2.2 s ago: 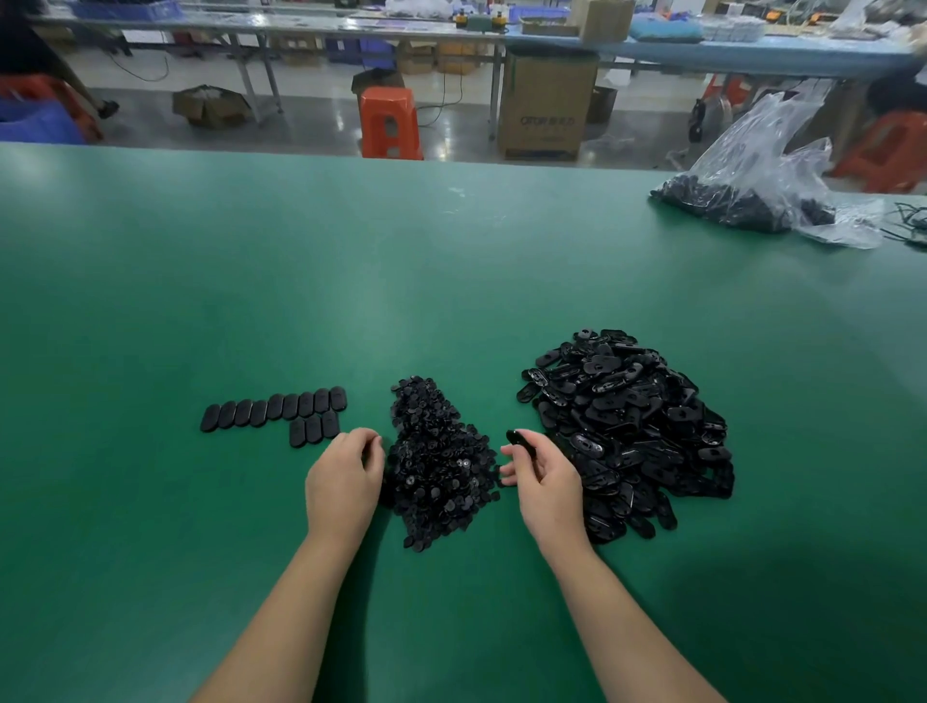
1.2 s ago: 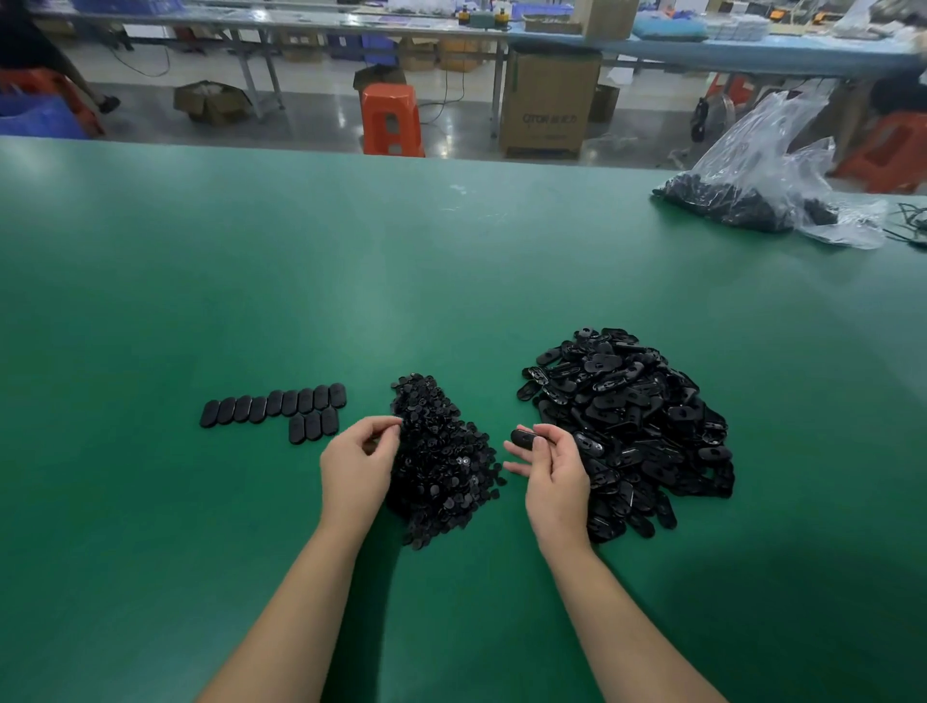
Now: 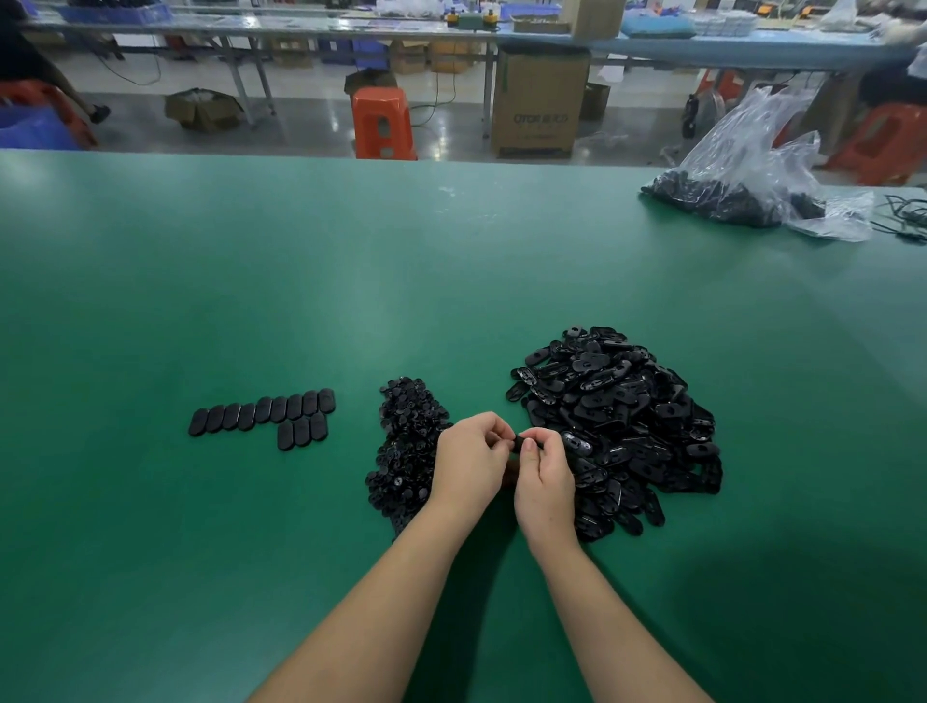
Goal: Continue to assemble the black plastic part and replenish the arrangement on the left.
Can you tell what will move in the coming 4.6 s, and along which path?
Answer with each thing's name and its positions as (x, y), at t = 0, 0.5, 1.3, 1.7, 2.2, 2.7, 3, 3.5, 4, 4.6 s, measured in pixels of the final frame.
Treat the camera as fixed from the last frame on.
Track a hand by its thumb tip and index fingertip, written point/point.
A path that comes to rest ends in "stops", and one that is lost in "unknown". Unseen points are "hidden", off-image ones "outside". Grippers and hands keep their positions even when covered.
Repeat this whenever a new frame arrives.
black oval plastic part: (519, 442) (510, 443) (518, 443) (521, 441) (366, 415) (263, 442) stops
left hand: (502, 441)/(511, 444) (510, 444)/(503, 442) (508, 443)/(504, 446) (501, 443)/(513, 430) (366, 424)/(356, 418) (264, 448)/(250, 452) (265, 441)/(251, 448) (312, 443)/(302, 457) (374, 435)/(379, 428) (386, 443)/(388, 449)
right hand: (530, 443)/(519, 443) (526, 444)/(509, 440) (519, 446)/(505, 440) (522, 443)/(515, 440) (518, 440)/(507, 435) (513, 444)/(502, 445) (511, 445)/(500, 446) (511, 446)/(500, 448) (506, 446)/(494, 454) (520, 419)/(526, 410)

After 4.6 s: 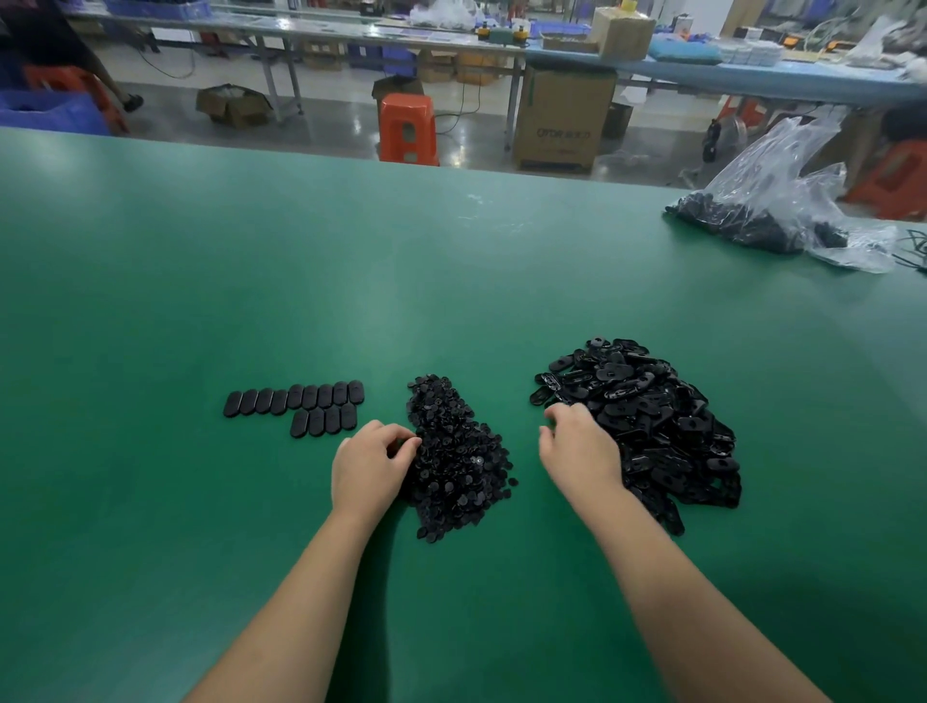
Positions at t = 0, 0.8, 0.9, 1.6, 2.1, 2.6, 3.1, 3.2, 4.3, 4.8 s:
black oval plastic part: hidden hidden hidden (544, 397) (523, 423) (520, 434) stops
left hand: (414, 437)/(415, 442) (415, 436)/(417, 436) (414, 436)/(417, 438) (399, 433)/(407, 430) (400, 436)/(409, 434) (405, 434)/(415, 430) (436, 422)/(442, 412) (446, 419)/(450, 410) (507, 433)/(514, 435) (514, 441)/(513, 436)
right hand: (545, 422)/(551, 414) (571, 420)/(579, 421) (573, 419)/(579, 422) (551, 403)/(554, 386) (530, 429)/(521, 427) (526, 444)/(516, 427) (529, 444)/(525, 421) (529, 444)/(523, 424) (526, 443)/(520, 437) (528, 445)/(519, 439)

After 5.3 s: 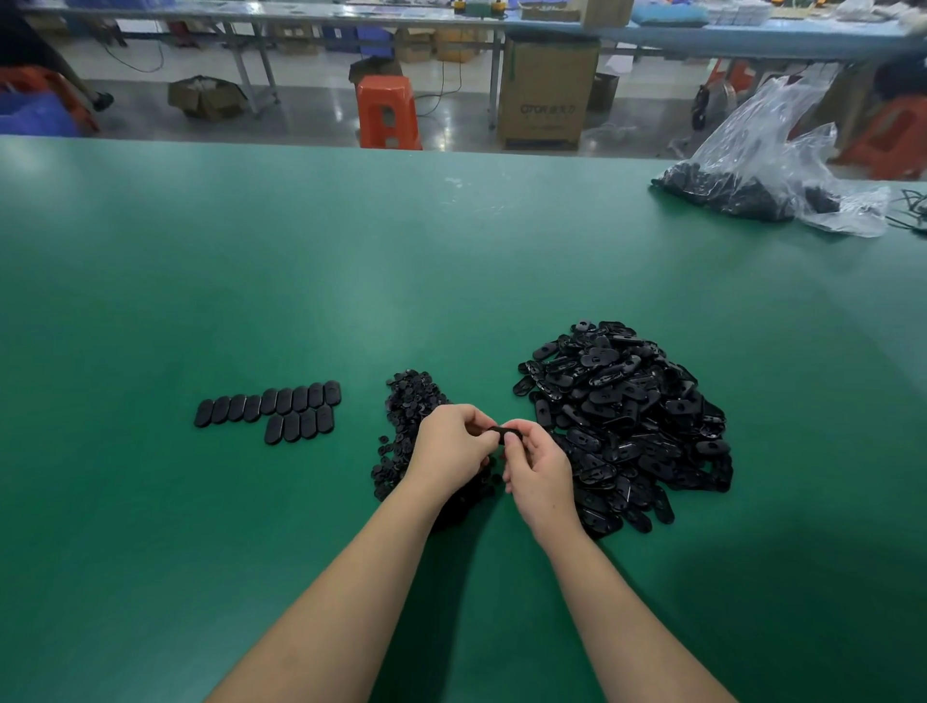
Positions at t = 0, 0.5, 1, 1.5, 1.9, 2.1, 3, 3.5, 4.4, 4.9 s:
black oval plastic part: (504, 432) (510, 431) (502, 430) (240, 430) (252, 433) stops
black oval plastic part: hidden hidden hidden hidden hidden hidden hidden hidden (542, 388) (496, 421)
left hand: (493, 436)/(495, 437) (497, 430)/(501, 431) (491, 430)/(500, 419) (238, 441)/(226, 442) (252, 441)/(242, 442) (248, 446)/(245, 442) (343, 443)/(357, 428) (363, 452)/(373, 439) (364, 449)/(368, 449) (362, 446)/(361, 453)
right hand: (509, 437)/(500, 433) (510, 435)/(504, 431) (520, 428)/(505, 423) (512, 432)/(499, 433) (513, 437)/(500, 433) (512, 440)/(500, 434) (503, 444)/(489, 442) (518, 419)/(514, 414) (541, 390)/(543, 377) (508, 424)/(504, 409)

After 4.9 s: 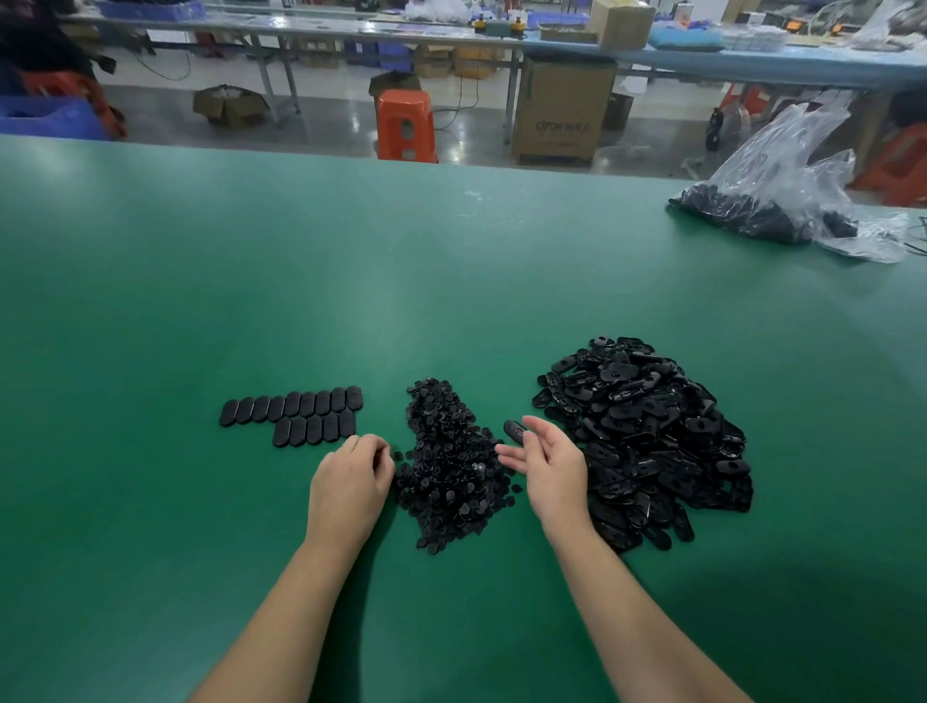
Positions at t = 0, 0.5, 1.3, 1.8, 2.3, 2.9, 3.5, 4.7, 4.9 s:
left hand: (384, 452)/(382, 459) (384, 453)/(385, 452) (488, 437)/(490, 434) (505, 445)/(507, 444) (509, 441)/(511, 439) (513, 434)/(509, 427) (513, 437)/(514, 438) stops
right hand: (529, 435)/(524, 420) (527, 438)/(519, 424) (522, 444)/(513, 438) (518, 442)/(526, 430) (519, 446)/(519, 429) (525, 440)/(519, 431) (524, 436)/(515, 427) (526, 437)/(519, 433) (523, 436)/(520, 433)

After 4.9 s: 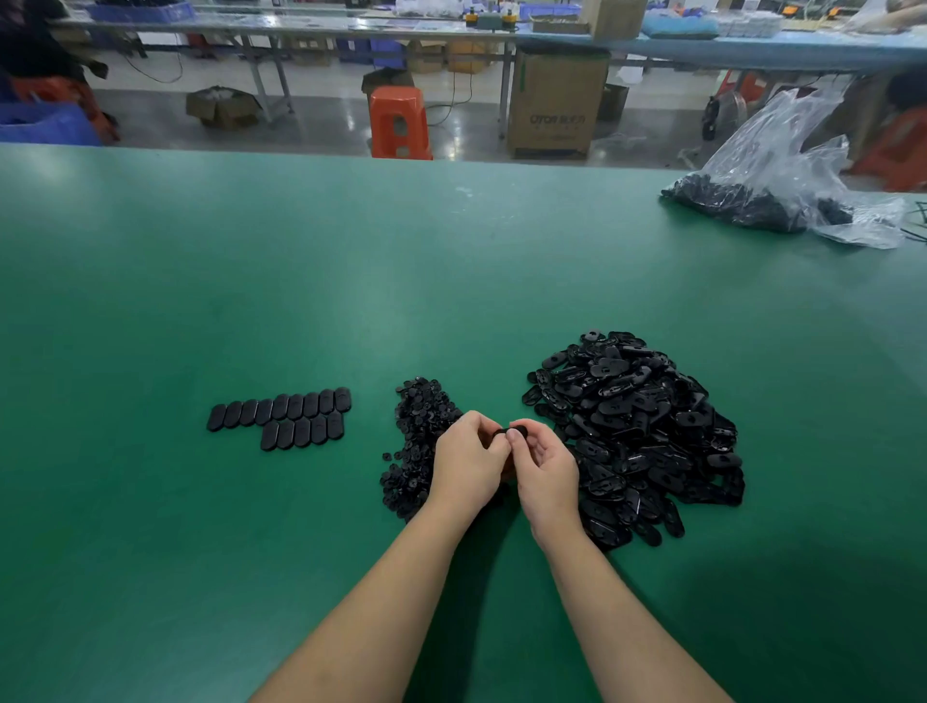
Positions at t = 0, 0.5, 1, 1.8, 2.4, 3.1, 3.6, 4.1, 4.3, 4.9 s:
black oval plastic part: (511, 432) (512, 435) (506, 434) (245, 446) (248, 443) stops
black oval plastic part: hidden hidden hidden hidden hidden hidden hidden hidden (575, 438) (528, 432)
left hand: (502, 434)/(500, 435) (493, 443)/(507, 439) (501, 440)/(508, 422) (246, 451)/(234, 461) (281, 429)/(278, 435) (383, 453)/(387, 447) (386, 455)/(391, 452) (380, 456)/(387, 449) (372, 458)/(384, 448) (367, 450)/(369, 459)
right hand: (510, 434)/(507, 431) (514, 435)/(513, 435) (518, 435)/(509, 431) (514, 432)/(500, 444) (518, 427)/(498, 446) (500, 443)/(492, 440) (564, 441)/(564, 424) (570, 443)/(570, 434) (570, 435)/(568, 433) (527, 440)/(537, 410)

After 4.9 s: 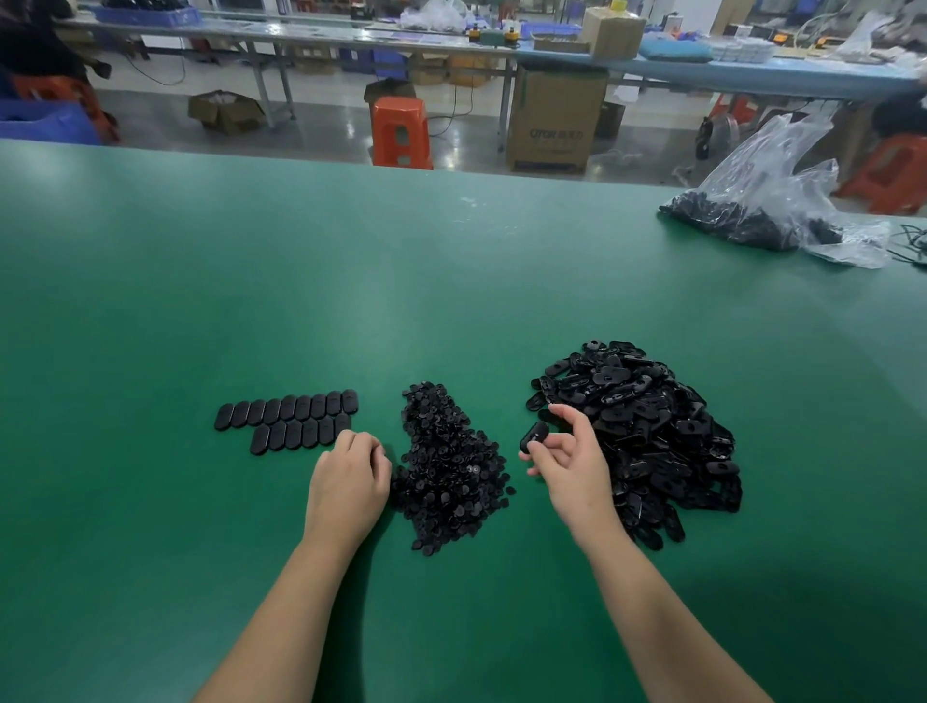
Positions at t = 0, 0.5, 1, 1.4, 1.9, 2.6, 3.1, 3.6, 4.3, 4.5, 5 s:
black oval plastic part: (535, 436) (517, 451) (522, 442) (521, 442) (525, 447) (530, 447) (524, 446) (531, 447) (534, 448) (529, 449) (341, 420)
left hand: (375, 452)/(376, 460) (372, 444)/(374, 458) (406, 433)/(413, 421) (462, 430)/(467, 431) (509, 441)/(517, 445) (514, 441)/(523, 447) (518, 443)/(508, 428) (517, 449)/(520, 452) (512, 449)/(519, 453) (513, 448)/(522, 431) (343, 430)/(331, 420)
right hand: (533, 445)/(544, 415) (516, 456)/(521, 450) (528, 448)/(519, 438) (534, 449)/(518, 439) (532, 451)/(515, 443) (533, 451)/(519, 445) (535, 452)/(517, 448) (533, 451)/(525, 448) (530, 450)/(525, 451) (531, 449)/(524, 450) (531, 448)/(519, 441)

